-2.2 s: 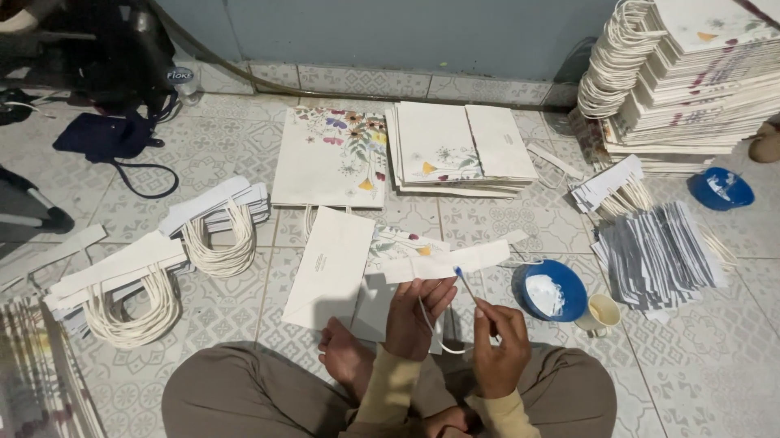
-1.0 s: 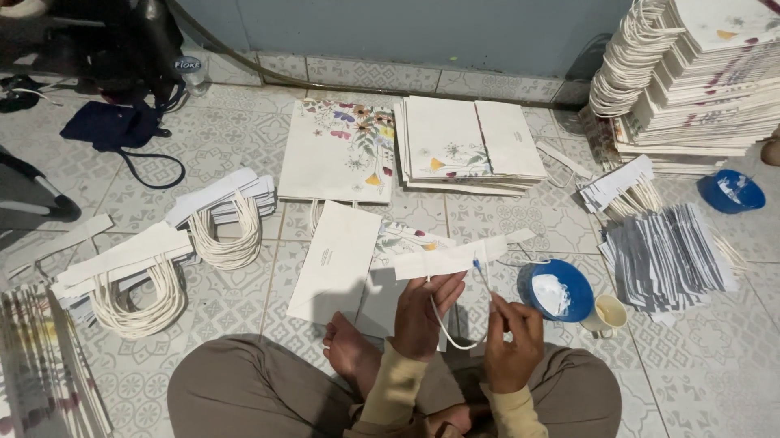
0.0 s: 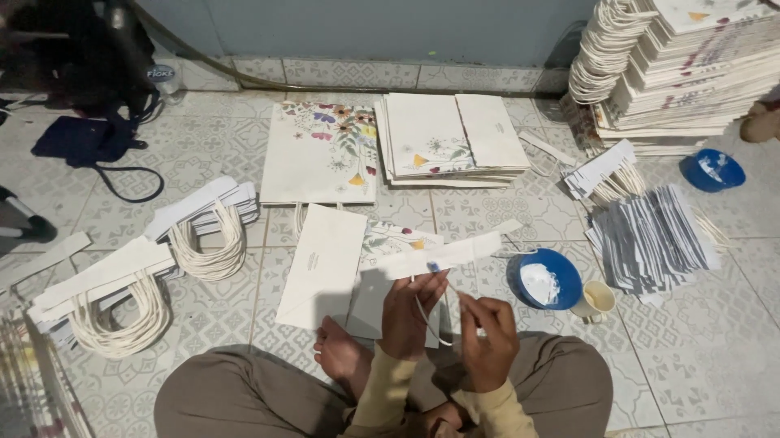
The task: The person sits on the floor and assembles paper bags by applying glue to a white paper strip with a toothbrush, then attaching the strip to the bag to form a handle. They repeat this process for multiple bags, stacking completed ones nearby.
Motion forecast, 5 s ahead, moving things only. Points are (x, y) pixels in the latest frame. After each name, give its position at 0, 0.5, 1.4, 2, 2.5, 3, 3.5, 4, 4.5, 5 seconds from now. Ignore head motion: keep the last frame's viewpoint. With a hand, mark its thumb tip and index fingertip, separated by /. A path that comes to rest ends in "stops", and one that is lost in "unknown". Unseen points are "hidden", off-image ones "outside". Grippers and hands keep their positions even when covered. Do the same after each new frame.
blue-headed toothbrush: (451, 286) (545, 296) (551, 290) (473, 278) (456, 276) (426, 281) (451, 279) (479, 274) (408, 284) (408, 282)
white paper strip with cord handle: (444, 257) (423, 259) (427, 260) (446, 262) (441, 262) (445, 261) (440, 259) (439, 260) stops
left hand: (415, 285)/(426, 273) (392, 284)/(398, 286) (401, 285)/(412, 280) (421, 287)/(428, 284) (419, 291)/(424, 271) (422, 289)/(439, 279) (418, 287)/(425, 268) (417, 290)/(421, 260) (419, 293)/(428, 286) (422, 295)/(429, 285)
right hand: (464, 309)/(463, 294) (553, 302)/(548, 300) (566, 300)/(562, 295) (485, 297)/(482, 287) (467, 298)/(467, 285) (442, 306)/(440, 289) (460, 299)/(459, 285) (487, 292)/(488, 280) (426, 309)/(422, 289) (425, 308)/(423, 291)

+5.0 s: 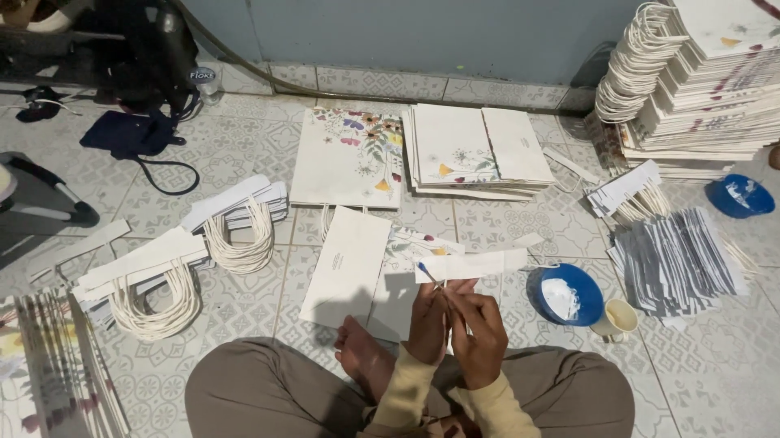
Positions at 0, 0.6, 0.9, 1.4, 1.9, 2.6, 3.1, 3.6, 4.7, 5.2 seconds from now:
blue-headed toothbrush: (435, 282) (438, 280) (461, 282) (436, 287) (436, 291) (562, 305) (573, 311) stops
white paper strip with cord handle: (470, 266) (471, 268) (463, 264) (470, 266) (473, 268) (429, 254) (506, 247) (518, 258) (473, 294) (470, 301)
left hand: (446, 296)/(454, 288) (446, 296)/(454, 283) (440, 292)/(443, 271) (441, 292)/(447, 283) (449, 291)/(458, 274) (393, 278)/(395, 279) (455, 281)/(452, 278) (457, 309)/(437, 273) (444, 292)/(433, 269) (441, 302)/(431, 279)
right hand: (451, 308)/(450, 291) (450, 306)/(450, 288) (475, 304)/(475, 290) (459, 311)/(455, 294) (455, 315)/(452, 299) (559, 291)/(555, 284) (525, 294)/(521, 299) (552, 289)/(555, 300) (506, 306)/(495, 307) (479, 324)/(468, 322)

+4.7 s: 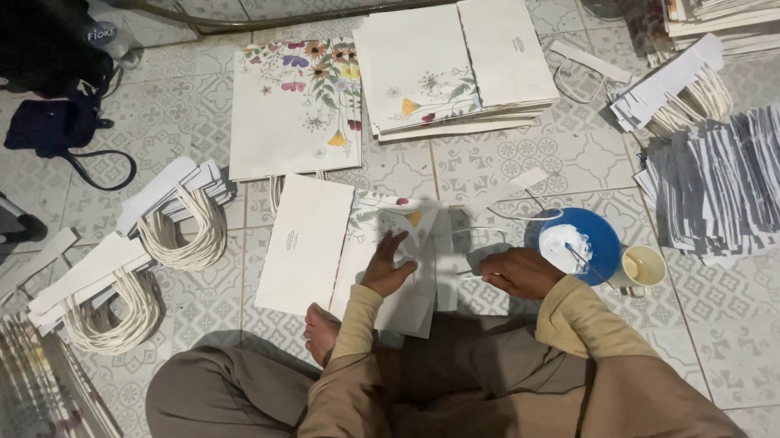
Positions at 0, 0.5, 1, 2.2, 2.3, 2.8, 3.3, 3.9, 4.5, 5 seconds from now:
white paper strip with cord handle: (448, 262) (451, 265) (449, 269) (447, 268) (448, 268) (445, 266) (450, 268) (450, 268) (449, 270) (458, 290)
left hand: (417, 261)/(407, 231) (420, 267)/(410, 240) (423, 271)/(413, 242) (423, 272)/(413, 244) (423, 273)/(413, 244) (423, 272)/(415, 244) (425, 276)/(421, 246) (432, 279)/(425, 250) (437, 256)/(431, 229) (445, 261)/(435, 234)
right hand: (486, 273)/(476, 274) (461, 291)/(449, 289) (458, 292)/(451, 290) (453, 291)/(446, 292) (453, 291)/(446, 292) (451, 278)/(446, 267) (463, 248)/(451, 242) (464, 248)/(452, 243) (459, 247)/(449, 243) (402, 215)/(400, 195)

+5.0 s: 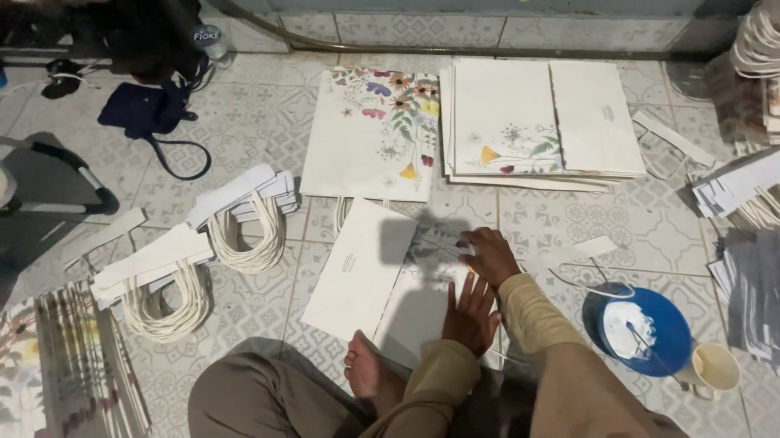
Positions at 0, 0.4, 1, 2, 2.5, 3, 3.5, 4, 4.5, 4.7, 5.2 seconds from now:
white paper strip with cord handle: (505, 344) hidden hidden (469, 333) (495, 350) (495, 350) (495, 350) (495, 350) (482, 283) stops
white paper strip with cord handle: (575, 253) (575, 253) (575, 253) (575, 253) (569, 254) (563, 247) (552, 272) (489, 331) (471, 314) (462, 316) (460, 310)
white floral paper bag: (400, 287) (398, 283) (400, 284) (375, 258) (374, 267) (383, 273) (386, 266) stops
left hand: (501, 315)/(494, 284) (494, 322)/(495, 289) (492, 334)/(490, 304) (319, 305)/(317, 297) (329, 321)/(335, 300) (443, 350)/(441, 320) (465, 326)/(465, 314) (427, 311)/(434, 284) (431, 313)/(437, 288) stops
right hand: (461, 257)/(461, 236) (461, 255)/(465, 241) (462, 260)/(473, 244) (383, 328)/(386, 323) (557, 272)/(561, 259) (611, 245)/(623, 251) (597, 287)/(597, 279) (525, 314)/(523, 307) (510, 293)/(506, 288) (505, 291)/(499, 287) (504, 296)/(493, 289)

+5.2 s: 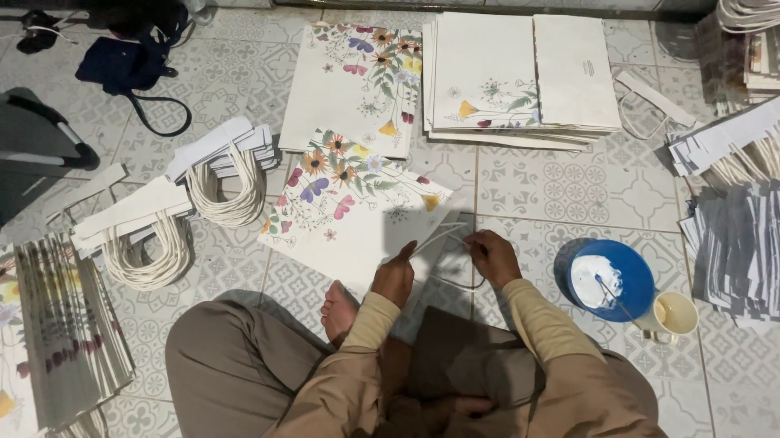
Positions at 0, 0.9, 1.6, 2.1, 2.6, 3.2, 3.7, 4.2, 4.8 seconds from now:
white paper strip with cord handle: (447, 229) (450, 241) (448, 240) (450, 240) (452, 242) (453, 242) (457, 244) (455, 263) (456, 264)
white paper strip with cord handle: (433, 260) (435, 264) (434, 264) (434, 265) (435, 261) (436, 261) (440, 259) (450, 266) (451, 267)
left hand: (406, 267)/(413, 243) (410, 269)/(415, 245) (409, 270)/(414, 245) (411, 271)/(417, 246) (412, 271)/(419, 245) (413, 271)/(419, 244) (415, 272)/(420, 247) (421, 272)/(425, 254) (436, 271)/(428, 261)
right hand: (475, 246)/(464, 240) (467, 249)/(459, 244) (469, 250)/(459, 245) (454, 262)/(445, 259) (437, 282)/(432, 279) (436, 280)/(435, 282) (435, 278)/(434, 280) (460, 287)/(456, 279) (481, 269)/(486, 250)

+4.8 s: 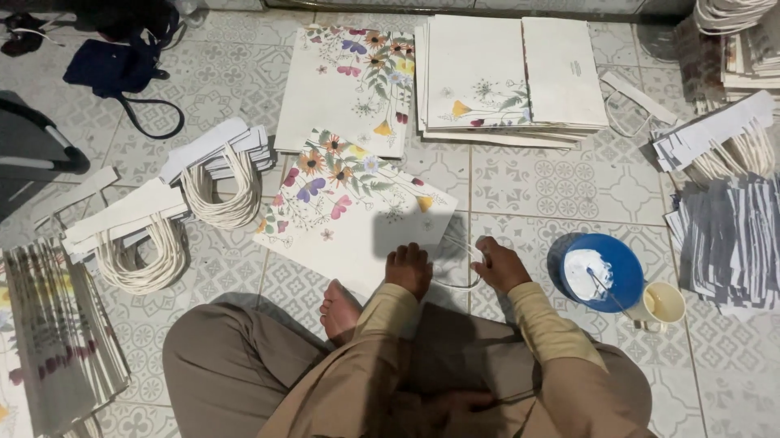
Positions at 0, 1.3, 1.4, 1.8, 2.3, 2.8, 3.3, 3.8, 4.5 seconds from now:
white paper strip with cord handle: (450, 263) (447, 260) (448, 260) (450, 261) (448, 260) (456, 271) (445, 259) (368, 156) (352, 173)
white paper strip with cord handle: (446, 265) (444, 262) (443, 261) (444, 261) (441, 259) (447, 269) (428, 264) (351, 159) (343, 169)
white floral paper bag: (353, 218) (353, 218) (353, 218) (353, 218) (353, 218) (356, 217) (360, 176) (358, 2) (356, 82)
left hand: (431, 269)/(422, 260) (429, 252)/(436, 225) (433, 250)/(438, 222) (435, 252)/(439, 223) (435, 253)/(436, 224) (442, 252)/(439, 222) (410, 252)/(403, 222) (307, 119)/(290, 109) (322, 156)/(304, 129)
right hand: (475, 267)/(480, 248) (468, 255)/(461, 240) (468, 252)/(459, 235) (472, 260)/(466, 228) (463, 261)/(459, 228) (415, 193)/(416, 176) (432, 166)/(433, 172) (436, 56)/(454, 30) (373, 151)/(388, 107)

